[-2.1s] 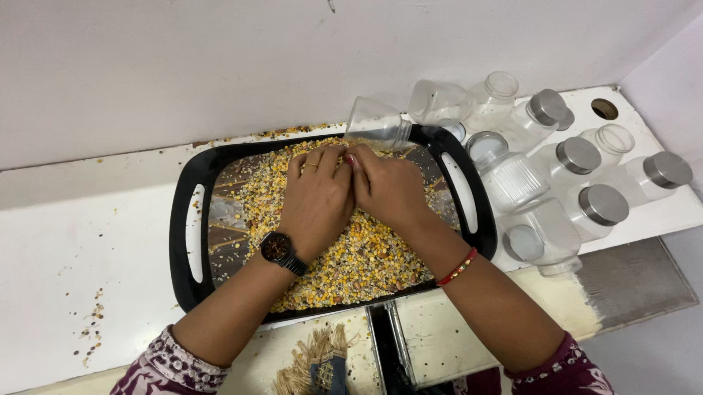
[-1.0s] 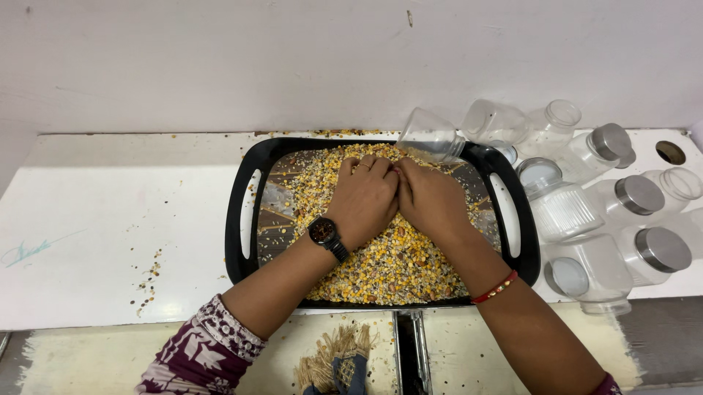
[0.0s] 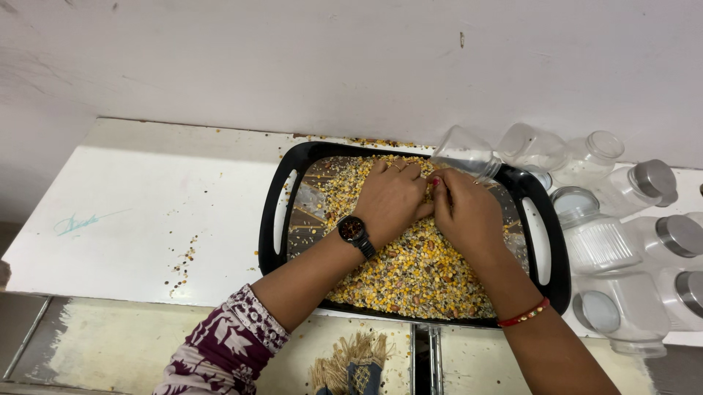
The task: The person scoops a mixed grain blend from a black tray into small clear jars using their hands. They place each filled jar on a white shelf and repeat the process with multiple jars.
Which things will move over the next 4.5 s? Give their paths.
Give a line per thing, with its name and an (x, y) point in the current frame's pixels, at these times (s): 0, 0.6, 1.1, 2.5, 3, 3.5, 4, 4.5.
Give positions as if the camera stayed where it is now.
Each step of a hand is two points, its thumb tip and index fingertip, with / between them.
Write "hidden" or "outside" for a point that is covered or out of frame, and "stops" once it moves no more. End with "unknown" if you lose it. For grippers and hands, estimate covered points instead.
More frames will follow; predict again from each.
small clear jar: (466, 154) (466, 154) (466, 154) (405, 144) (363, 130) (379, 155) (389, 149) (410, 151)
left hand: (433, 203)/(419, 191) (431, 200)/(419, 192) (434, 199)/(430, 184) (410, 179)/(405, 99) (383, 157)/(350, 101) (388, 177)/(383, 118) (395, 172)/(393, 115) (417, 179)/(408, 119)
right hand: (438, 184)/(437, 180) (433, 184)/(434, 182) (437, 179)/(437, 171) (418, 161)/(418, 154) (377, 219)/(374, 209) (382, 211)/(387, 207) (380, 199)/(393, 208) (428, 157)/(425, 189)

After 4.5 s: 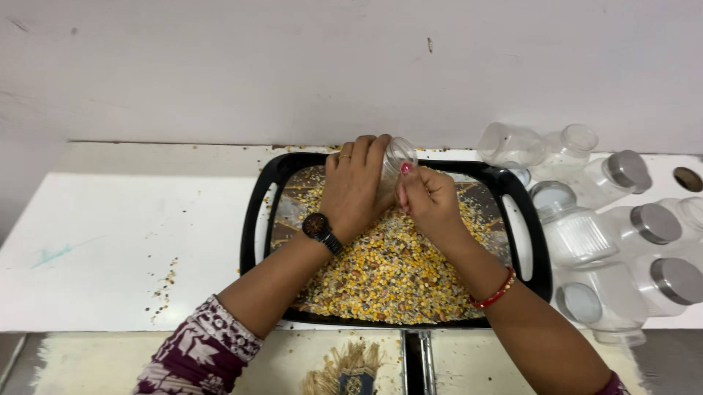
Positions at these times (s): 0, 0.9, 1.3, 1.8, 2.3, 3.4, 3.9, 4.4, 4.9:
small clear jar: (391, 165) (416, 193) stops
left hand: (398, 192)/(384, 136) (427, 218)/(412, 168) stops
right hand: (406, 170)/(406, 201) (480, 127)/(476, 157) (475, 129)/(468, 157) (474, 128)/(466, 156) (474, 126)/(464, 154) (470, 127)/(461, 159) (463, 130)/(461, 162) (466, 132)/(465, 173) (475, 123)/(457, 160)

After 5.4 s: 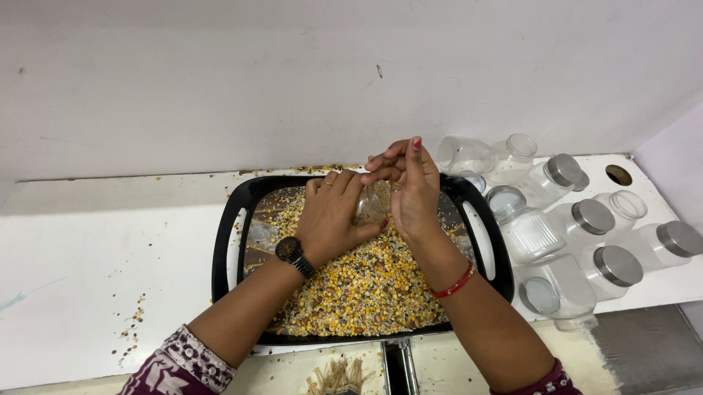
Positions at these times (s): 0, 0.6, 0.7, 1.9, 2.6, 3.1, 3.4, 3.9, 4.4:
small clear jar: (372, 202) (352, 188) (352, 185) (374, 204) (380, 202) stops
left hand: (383, 225)/(367, 181) (373, 202)/(343, 163) (373, 200)/(344, 161) (383, 225)/(365, 181) (393, 217)/(379, 182) (395, 218)/(377, 184) (394, 221)/(376, 188) stops
right hand: (421, 139)/(390, 156) (395, 166)/(384, 172) (392, 176)/(385, 179) (430, 129)/(428, 158) (436, 137)/(429, 168) (437, 137)/(426, 169) (437, 138)/(426, 170) (434, 137)/(425, 170) (431, 138)/(422, 174)

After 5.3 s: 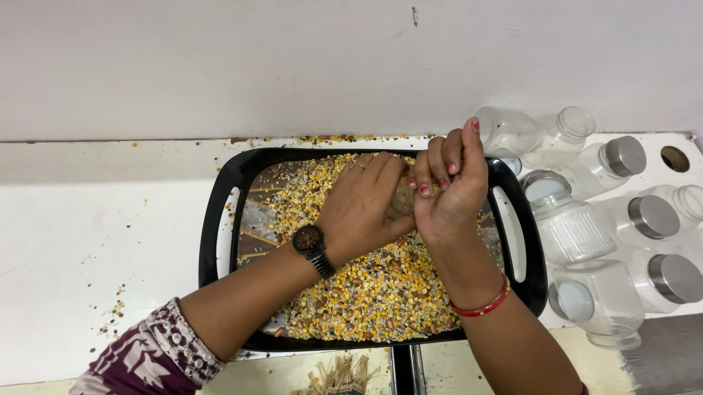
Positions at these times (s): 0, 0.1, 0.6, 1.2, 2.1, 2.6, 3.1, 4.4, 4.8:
small clear jar: (401, 197) (401, 196) (391, 191) (376, 174) (387, 181) (399, 189) (406, 186) (409, 198) (407, 197)
left hand: (414, 215)/(401, 175) (415, 215)/(401, 174) (411, 206)/(405, 163) (403, 188)/(385, 148) (407, 198)/(390, 153) (410, 209)/(399, 160) (409, 206)/(405, 165) (409, 208)/(408, 174) (412, 213)/(409, 173)
right hand: (481, 119)/(459, 168) (481, 119)/(458, 168) (486, 117)/(464, 151) (422, 164)/(414, 165) (450, 146)/(441, 189) (494, 106)/(467, 150) (493, 118)/(456, 162) (494, 124)/(462, 170) (495, 127)/(460, 172)

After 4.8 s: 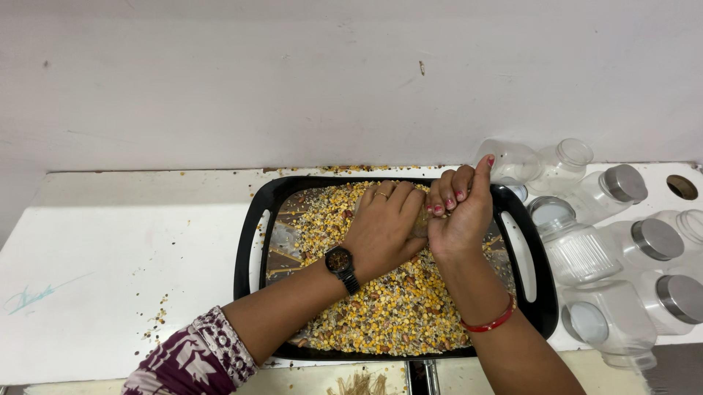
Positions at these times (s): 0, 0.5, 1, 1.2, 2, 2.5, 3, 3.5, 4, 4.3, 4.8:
small clear jar: (420, 222) (415, 220) (383, 189) (384, 191) (372, 195) (403, 201) (388, 207) (479, 174) (495, 155) stops
black tray of mixed grains: (392, 270) (392, 270) (392, 270) (392, 270) (388, 277) (358, 280) (351, 266) stops
left hand: (425, 236)/(420, 200) (425, 234)/(417, 202) (417, 197)/(392, 167) (425, 193)/(397, 163) (413, 200)/(388, 171) (446, 210)/(420, 175) (426, 217)/(407, 181) (515, 176)/(488, 141) (532, 163)/(510, 125) (525, 163)/(513, 125) (515, 169)/(492, 131)
right hand: (494, 158)/(466, 197) (493, 162)/(459, 200) (447, 196)/(446, 178) (501, 216)/(510, 186) (505, 235)/(536, 215) (484, 238)/(512, 210) (464, 188)/(458, 173) (519, 192)/(510, 191) (528, 211)/(523, 199) (532, 226)/(536, 197) outside

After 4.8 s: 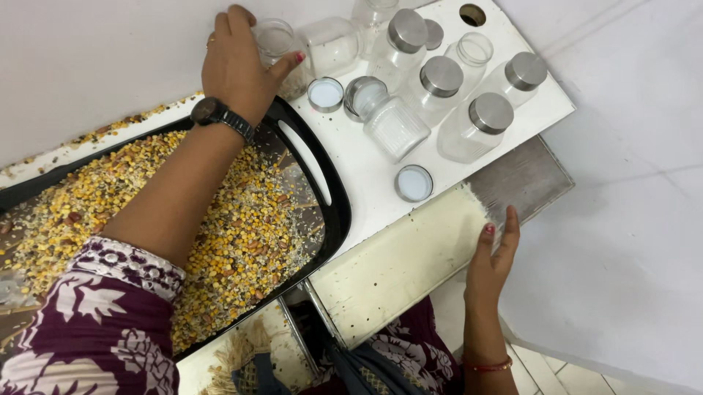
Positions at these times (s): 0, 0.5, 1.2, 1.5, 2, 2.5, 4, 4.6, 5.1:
small clear jar: (283, 57) (281, 65) (273, 78) stops
ribbed clear jar: (393, 125) (386, 136) (376, 125) (317, 130) (141, 156) (124, 165) (170, 185) stops
left hand: (297, 64)/(249, 23) (295, 83)/(270, 33) (201, 155)/(189, 143) (251, 194)/(203, 130) (136, 210)/(0, 117) (112, 211)/outside (136, 234)/(43, 158) (139, 234)/(46, 161) (147, 232)/(63, 161)
right hand: (489, 226)/(510, 208) (361, 156)/(380, 104) (346, 152)/(376, 88) (281, 157)/(314, 85) (237, 140)/(230, 124) (172, 192)/(172, 176) (149, 43)/(159, 95) (151, 49)/(160, 106) (156, 58)/(153, 111)

